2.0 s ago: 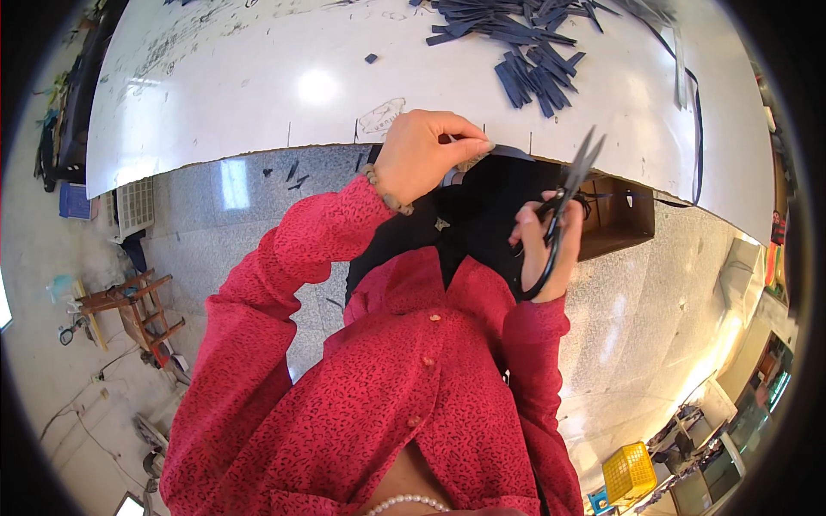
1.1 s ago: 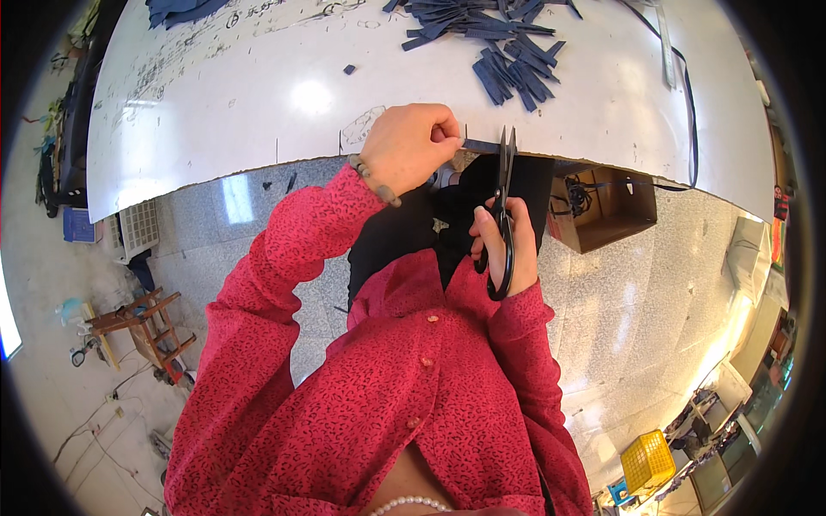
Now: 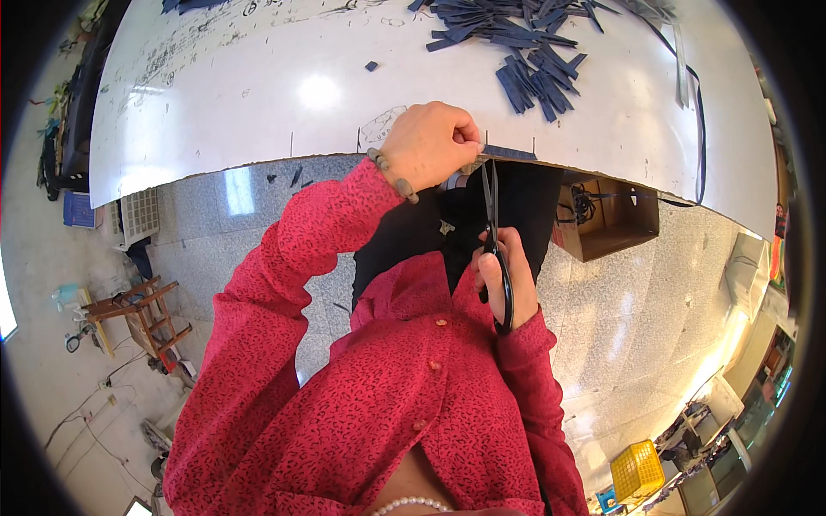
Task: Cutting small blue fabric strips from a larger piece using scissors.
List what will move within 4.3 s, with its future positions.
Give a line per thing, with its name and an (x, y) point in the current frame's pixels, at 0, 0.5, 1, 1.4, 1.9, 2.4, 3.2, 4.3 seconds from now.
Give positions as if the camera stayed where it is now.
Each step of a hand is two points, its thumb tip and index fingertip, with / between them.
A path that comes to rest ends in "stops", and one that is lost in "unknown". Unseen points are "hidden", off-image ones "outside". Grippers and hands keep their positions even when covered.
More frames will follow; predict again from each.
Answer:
black-handled scissors: (494, 240) (493, 237) (492, 232) (492, 223) (491, 218) (554, 222) (642, 123) (637, 99)
small bundle of short blue strips: (510, 154) (509, 154) (511, 155) (511, 155) (511, 156) (516, 123) hidden hidden
pile of short blue fabric strips: (523, 46) (523, 46) (523, 46) (523, 46) (523, 46) (523, 46) outside outside
left hand: (476, 149)/(468, 143) (475, 149)/(468, 145) (475, 148)/(467, 146) (477, 150)/(470, 147) (476, 150)/(471, 146) (483, 192)/(491, 177) (533, 23)/outside (584, 153)/(582, 148)
right hand: (475, 257)/(485, 242) (471, 248)/(484, 240) (469, 243)/(484, 233) (467, 228)/(485, 226) (466, 224)/(492, 222) (537, 240)/(541, 218) (629, 142)/(652, 134) (700, 139)/(708, 142)

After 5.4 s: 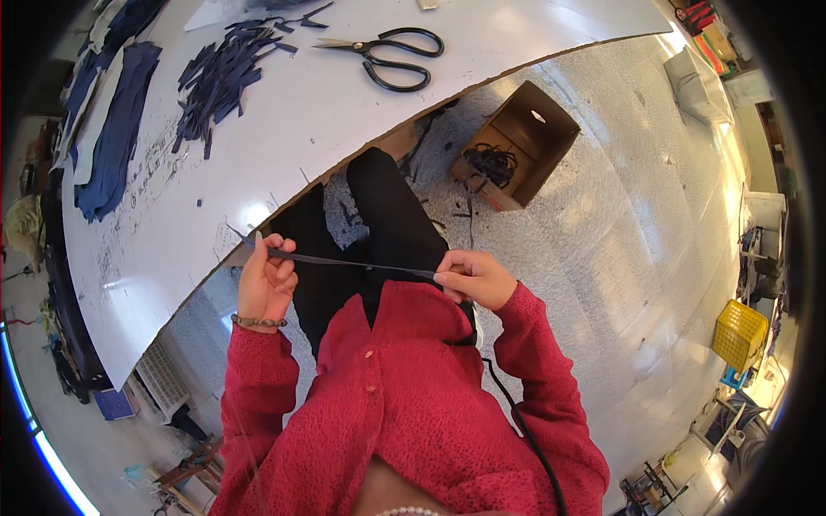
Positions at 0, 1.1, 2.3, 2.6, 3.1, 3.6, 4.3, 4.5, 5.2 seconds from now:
black-handled scissors: (377, 53) (377, 53) (384, 51) (400, 150) (372, 283) (368, 278) (358, 82) stops
long blue fabric strip: (361, 264) (330, 291) (309, 235) (309, 233) (314, 238) (319, 245) (327, 238) (328, 238) (351, 232)
left hand: (256, 236)/(278, 244) (314, 290)/(324, 304) (290, 240)/(308, 235) (293, 233)/(315, 223) (299, 237)/(322, 223) (307, 239)/(329, 230) (300, 251)/(323, 253) (300, 252)/(322, 255) (307, 250)/(314, 239)
right hand: (438, 277)/(442, 284) (351, 277)/(357, 279) (425, 58)/(407, 36) (393, 192)/(392, 154) (371, 301)/(374, 289) (363, 292)/(373, 285) (381, 92)/(376, 67) (363, 122)/(363, 104) (359, 243)/(362, 245)

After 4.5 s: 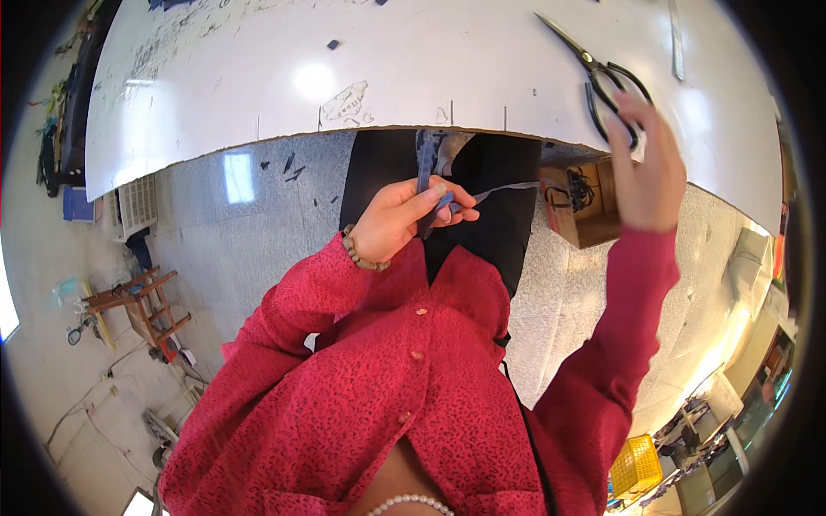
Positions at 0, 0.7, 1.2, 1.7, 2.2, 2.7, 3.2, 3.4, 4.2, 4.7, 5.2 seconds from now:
long blue fabric strip: (480, 196) (490, 197) (466, 174) (455, 179) (439, 205) (350, 216) (296, 237) (286, 245) (460, 239) (329, 240) (323, 235)
bunch of blue fabric lengths: hidden (426, 171) (452, 170) (451, 176) (423, 177) (354, 198) (306, 197) (296, 198) (259, 228) (309, 187) (253, 208)
left hand: (436, 186)/(457, 205) (434, 182)/(442, 173) (444, 182)/(458, 189) (448, 186)/(460, 178) (414, 170)/(430, 171) (247, 172)/(257, 164) (189, 193)/(194, 187) (163, 207)/(168, 203) (326, 213)/(335, 215) (234, 199)/(242, 200) (151, 216)/(155, 215)
right hand: (600, 130)/(614, 117) (490, 213)/(488, 215) (472, 190)/(477, 188) (459, 195)/(465, 193) (434, 207)/(442, 201) (388, 212)/(396, 213) (366, 252)/(381, 247) (373, 264)/(386, 259) (362, 259)/(374, 255) (401, 255)/(411, 252) (440, 248)/(449, 244)

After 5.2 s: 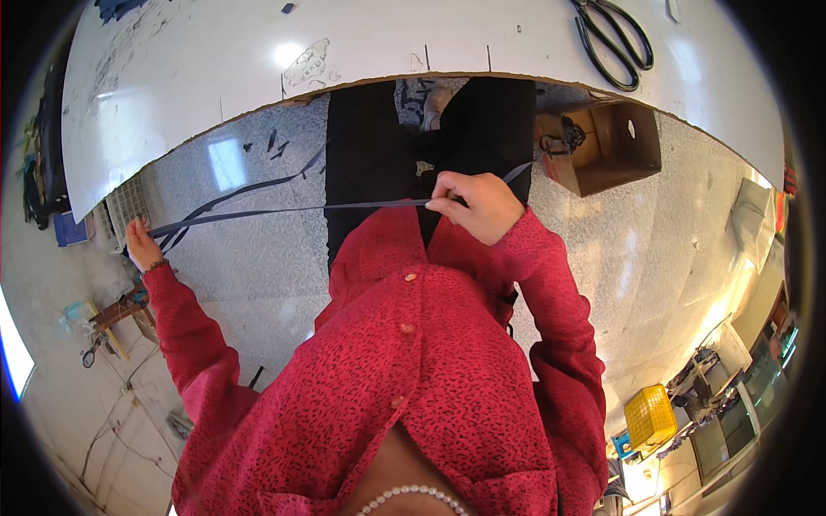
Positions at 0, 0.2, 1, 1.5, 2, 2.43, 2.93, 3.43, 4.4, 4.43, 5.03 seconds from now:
black-handled scissors: (594, 15) (594, 15) (594, 15) (594, 15) (586, 9) (521, 230) (502, 230) (515, 238) outside stops
long blue fabric strip: (310, 208) (325, 208) (439, 199) (477, 161) (481, 130) (488, 134) (492, 143) (519, 145) (504, 141) stops
bunch of blue fabric lengths: (239, 192) (218, 210) (331, 171) (328, 163) (323, 159) (339, 149) (348, 153) (353, 155) (346, 161) stops
left hand: (137, 221)/(141, 220) (131, 236)/(134, 238) (423, 167)/(430, 167) (434, 175)/(442, 187) (430, 132)/(454, 129) (444, 129)/(466, 137) (460, 145)/(482, 130) (479, 154)/(495, 155) (455, 142)/(468, 146) (455, 143)/(469, 146) (455, 131)/(462, 142)
right hand: (434, 205)/(443, 201) (458, 199)/(465, 195) (457, 200)/(463, 197) (525, 134)/(530, 126) (613, 50)/(617, 13) (543, 290)/(507, 230) (527, 284)/(489, 227) (539, 279)/(498, 238) (616, 39)/(628, 25) (619, 38)/(630, 26) (502, 163)/(505, 169)

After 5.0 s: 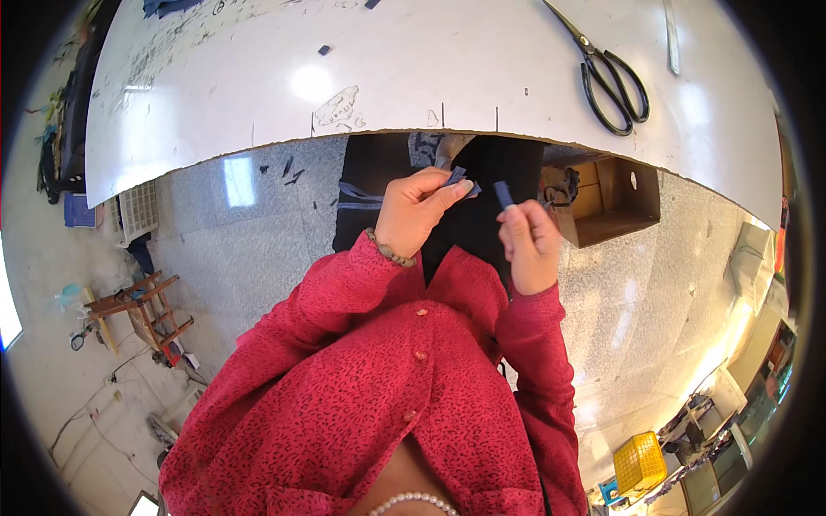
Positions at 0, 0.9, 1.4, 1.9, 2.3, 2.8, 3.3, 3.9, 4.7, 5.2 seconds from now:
long blue fabric strip: (505, 196) (518, 192) (511, 180) (385, 227) (452, 182) (454, 181) (442, 191) (483, 184) (463, 215) (467, 262)
bunch of blue fabric lengths: (361, 197) (372, 201) (358, 195) (429, 175) (349, 194) (351, 195) (368, 188) (276, 191) (227, 183) (239, 198)
left hand: (461, 184)/(467, 194) (485, 217)/(486, 205) (453, 185)/(459, 177) (429, 189)/(436, 181) (437, 195)/(443, 180) (443, 197)/(457, 191) (426, 188)/(438, 192) (150, 162)/(162, 150) (115, 216)/(119, 206) (128, 210)/(130, 205)
right hand: (501, 215)/(503, 221) (487, 211)/(492, 217) (517, 188)/(510, 192) (404, 239)/(408, 233) (455, 198)/(458, 195) (462, 198)/(454, 201) (437, 206)/(445, 203) (623, 228)/(626, 223) (698, 255)/(699, 247) (783, 274)/(777, 269)

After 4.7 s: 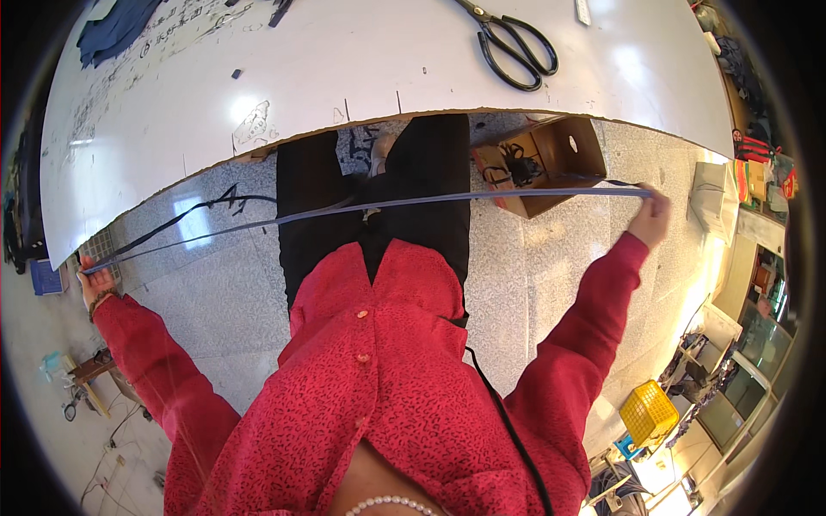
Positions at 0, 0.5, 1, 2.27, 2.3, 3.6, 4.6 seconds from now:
long blue fabric strip: (387, 203) (386, 241) (422, 284) (376, 223) (380, 217) (322, 214) (265, 226)
bunch of blue fabric lengths: (174, 222) (188, 235) (205, 234) (308, 208) (310, 203) (232, 236) (209, 243)
left hand: (77, 272)/(79, 261) (88, 264)/(88, 259) (84, 299)/(87, 295) (304, 211)/(314, 223) (303, 205)/(314, 216) (194, 203)/(206, 207) (171, 222)/(183, 224)
right hand: (649, 196)/(647, 187) (745, 193)/(738, 189) (756, 214)/(738, 204) (377, 175)/(384, 174) (375, 174)/(383, 173) (390, 216)/(396, 210) (320, 237)/(321, 218)

